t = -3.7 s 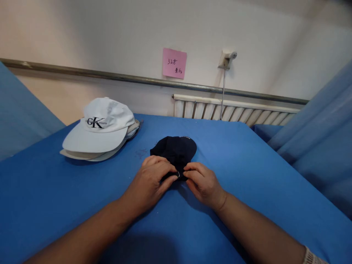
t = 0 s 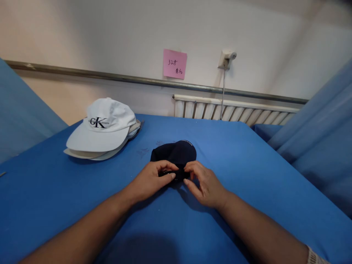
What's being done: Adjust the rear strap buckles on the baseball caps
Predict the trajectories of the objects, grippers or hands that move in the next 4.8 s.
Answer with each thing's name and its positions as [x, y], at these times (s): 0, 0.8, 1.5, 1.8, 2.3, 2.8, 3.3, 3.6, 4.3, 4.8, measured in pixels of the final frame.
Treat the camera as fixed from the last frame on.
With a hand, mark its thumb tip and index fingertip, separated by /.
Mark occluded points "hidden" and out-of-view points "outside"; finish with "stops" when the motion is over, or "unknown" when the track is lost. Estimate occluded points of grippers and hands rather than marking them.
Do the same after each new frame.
navy baseball cap: [175, 158] [174, 157] [176, 154] [176, 154] [177, 156] [180, 162] [180, 164] [180, 164] [182, 162] [185, 167]
left hand: [177, 175]/[180, 171] [173, 179]/[178, 177] [177, 181]/[185, 179] [178, 181]/[185, 176] [179, 186]/[186, 182] [168, 167]/[170, 169] [175, 180]/[176, 173] [174, 183]/[175, 180] [167, 175]/[168, 176] [177, 188]/[175, 191]
right hand: [186, 183]/[183, 174] [188, 179]/[187, 178] [198, 172]/[201, 175] [196, 173]/[197, 173] [191, 179]/[187, 176] [201, 180]/[194, 177] [199, 177]/[193, 176] [190, 174]/[190, 168] [197, 161]/[199, 164] [201, 157]/[201, 165]

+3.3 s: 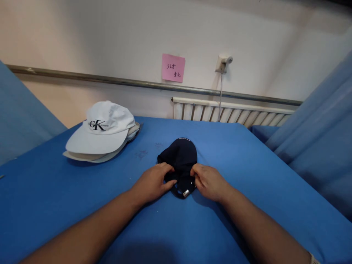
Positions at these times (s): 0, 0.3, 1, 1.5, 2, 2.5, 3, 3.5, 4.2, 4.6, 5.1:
navy baseball cap: [179, 165] [179, 165] [180, 163] [183, 168] [182, 170] [180, 171] [178, 171] [181, 172] [178, 169] [176, 170] [179, 173]
left hand: [174, 182]/[175, 175] [173, 184]/[174, 181] [166, 176]/[166, 177] [176, 189]/[173, 192] [173, 172]/[172, 172] [170, 170]/[170, 166] [168, 167]/[169, 167] [170, 170]/[172, 169] [166, 165]/[168, 166] [159, 158]/[160, 160] [169, 170]/[168, 169]
right hand: [198, 178]/[192, 177] [189, 175]/[189, 169] [196, 162]/[198, 165] [200, 158]/[199, 166] [192, 167]/[191, 172] [196, 166]/[190, 169] [190, 174]/[192, 175] [196, 167]/[197, 174] [182, 186]/[178, 189] [187, 195]/[182, 198] [191, 174]/[190, 171]

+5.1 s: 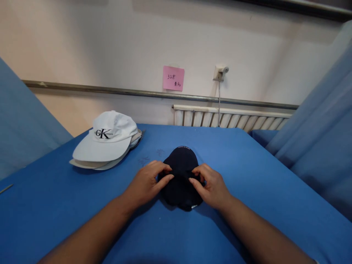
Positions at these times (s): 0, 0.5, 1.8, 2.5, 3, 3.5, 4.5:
navy baseball cap: [181, 178] [181, 179] [184, 180] [183, 183] [182, 182] [176, 180] [180, 186]
left hand: [171, 176]/[171, 174] [169, 170]/[169, 167] [171, 177]/[171, 173] [170, 175]/[172, 173] [170, 176]/[173, 175] [161, 169]/[163, 167] [177, 178]/[183, 175]
right hand: [193, 179]/[192, 176] [197, 175]/[198, 178] [201, 172]/[202, 174] [199, 183]/[199, 181] [202, 182]/[202, 183] [195, 189]/[197, 193] [180, 218]/[178, 220]

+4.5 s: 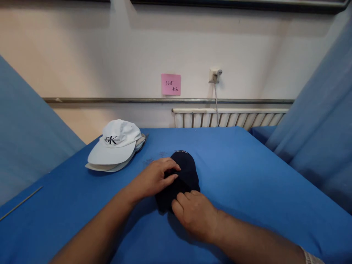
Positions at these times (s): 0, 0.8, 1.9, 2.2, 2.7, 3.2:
navy baseball cap: [179, 183] [178, 180] [168, 186] [168, 194] [171, 181] [183, 164]
left hand: [176, 176]/[181, 173] [173, 173]/[178, 169] [167, 170]/[169, 177] [176, 171]/[176, 184] [175, 151]/[176, 160] [167, 144]/[172, 153]
right hand: [180, 209]/[178, 212] [177, 200]/[176, 207] [195, 159]/[196, 157] [191, 158]/[190, 160] [202, 163]/[204, 167] [210, 164]/[214, 166]

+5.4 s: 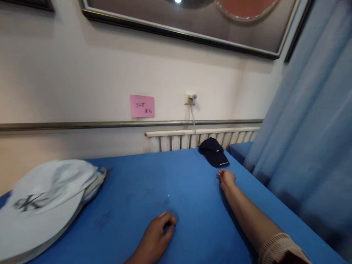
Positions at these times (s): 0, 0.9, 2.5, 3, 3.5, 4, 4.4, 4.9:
white CK baseball cap: [23, 219] [23, 219] [166, 204] [166, 208] [160, 216] stops
left hand: [171, 228]/[176, 230] outside unknown
right hand: [224, 165]/[223, 166] [167, 238]/[170, 231] [188, 199]/[191, 192] [185, 212]/[188, 208] [182, 234]/[184, 235] [178, 256]/[181, 240] [181, 240]/[182, 242] [183, 256]/[178, 245]

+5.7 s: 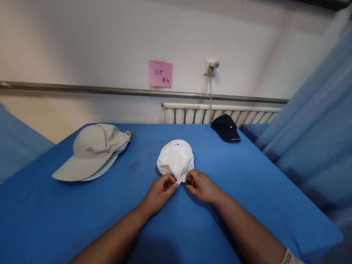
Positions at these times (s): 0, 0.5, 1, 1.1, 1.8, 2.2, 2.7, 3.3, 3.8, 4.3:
left hand: [179, 184]/[176, 187] [179, 183]/[175, 186] [176, 181]/[173, 183] [173, 179]/[170, 181] [149, 165]/[145, 166] [181, 188]/[181, 186] [181, 187]/[182, 187] [179, 184]/[177, 188] [178, 183]/[175, 189] [178, 183]/[175, 190]
right hand: [189, 186]/[186, 181] [190, 188]/[184, 183] [189, 188]/[185, 185] [189, 188]/[184, 185] [192, 189]/[186, 188] [192, 189]/[186, 188] [190, 184]/[184, 182] [186, 185]/[181, 181] stops

